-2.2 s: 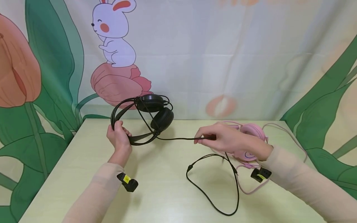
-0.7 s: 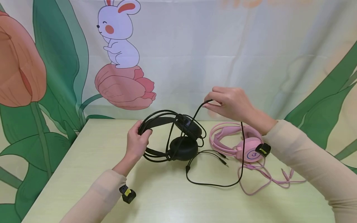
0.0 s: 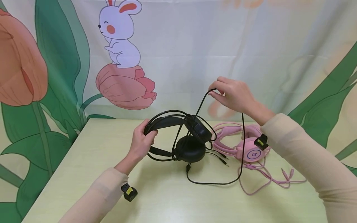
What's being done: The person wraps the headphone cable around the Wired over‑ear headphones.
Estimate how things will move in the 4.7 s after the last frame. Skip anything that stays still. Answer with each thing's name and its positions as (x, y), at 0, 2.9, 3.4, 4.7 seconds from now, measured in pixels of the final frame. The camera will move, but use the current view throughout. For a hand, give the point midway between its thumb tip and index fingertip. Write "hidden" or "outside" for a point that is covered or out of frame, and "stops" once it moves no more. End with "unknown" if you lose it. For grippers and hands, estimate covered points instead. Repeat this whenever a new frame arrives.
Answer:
black wired over-ear headphones: (182, 137) (194, 118) (180, 112) (172, 125)
left hand: (155, 128) (155, 116) (146, 115) (144, 123)
right hand: (202, 95) (181, 132) (179, 147) (189, 133)

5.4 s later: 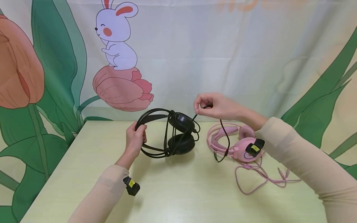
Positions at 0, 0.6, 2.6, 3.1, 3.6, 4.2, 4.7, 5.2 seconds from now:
black wired over-ear headphones: (171, 133) (178, 144) (191, 136) (193, 128) (187, 117) (182, 116) (174, 114) (170, 116)
left hand: (145, 127) (149, 131) (152, 125) (155, 121) (151, 117) (148, 119) (142, 119) (140, 120)

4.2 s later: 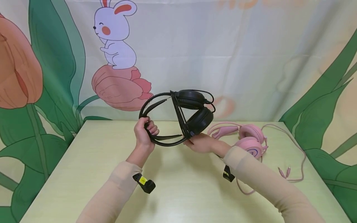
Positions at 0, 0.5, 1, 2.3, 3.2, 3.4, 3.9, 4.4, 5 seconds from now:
black wired over-ear headphones: (182, 116) (174, 113) (170, 116) (173, 124) (183, 139) (186, 140) (190, 144) (193, 143) (192, 140)
left hand: (148, 119) (141, 119) (139, 120) (144, 124) (153, 132) (155, 132) (158, 135) stops
right hand: (181, 141) (180, 145) (185, 145) (193, 133) (197, 111) (196, 111) (196, 112) (191, 117) (185, 116)

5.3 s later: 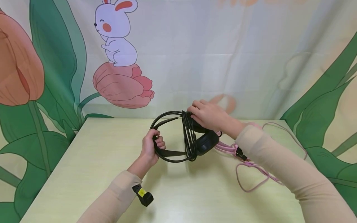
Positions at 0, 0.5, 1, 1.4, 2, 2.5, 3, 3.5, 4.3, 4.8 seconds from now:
black wired over-ear headphones: (190, 136) (183, 134) (185, 135) (186, 136) (184, 138) (180, 137) (175, 135) stops
left hand: (157, 131) (154, 131) (154, 131) (155, 132) (157, 134) (153, 130) (144, 128) (141, 131) (153, 137) (154, 139)
right hand: (185, 114) (182, 129) (182, 141) (185, 147) (185, 148) (181, 147) (174, 144) (171, 140) (172, 139) (168, 139)

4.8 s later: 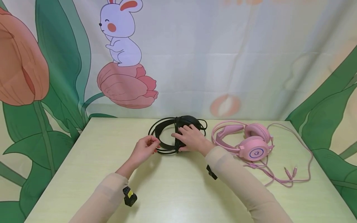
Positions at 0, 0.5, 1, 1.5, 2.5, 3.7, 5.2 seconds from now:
pink wired over-ear headphones: (244, 140) (244, 140) (244, 140) (244, 140) (244, 140) (243, 139) (240, 132)
left hand: (158, 139) (158, 140) (160, 143) (160, 142) (166, 144) (179, 152) (187, 142)
right hand: (172, 139) (173, 137) (181, 134) (197, 133) (229, 141) (233, 145) (231, 148)

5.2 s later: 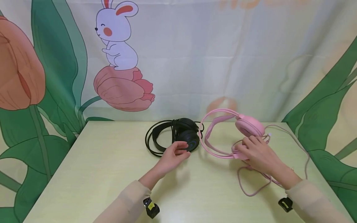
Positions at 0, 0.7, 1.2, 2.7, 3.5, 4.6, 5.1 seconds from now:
pink wired over-ear headphones: (235, 134) (217, 130) (205, 130) (194, 132) (192, 133) (191, 131) (188, 129)
left hand: (184, 144) (182, 129) (178, 124) (165, 124) (162, 125) (161, 123) (158, 121)
right hand: (228, 150) (216, 141) (206, 139) (197, 141) (195, 141) (194, 142) (206, 134)

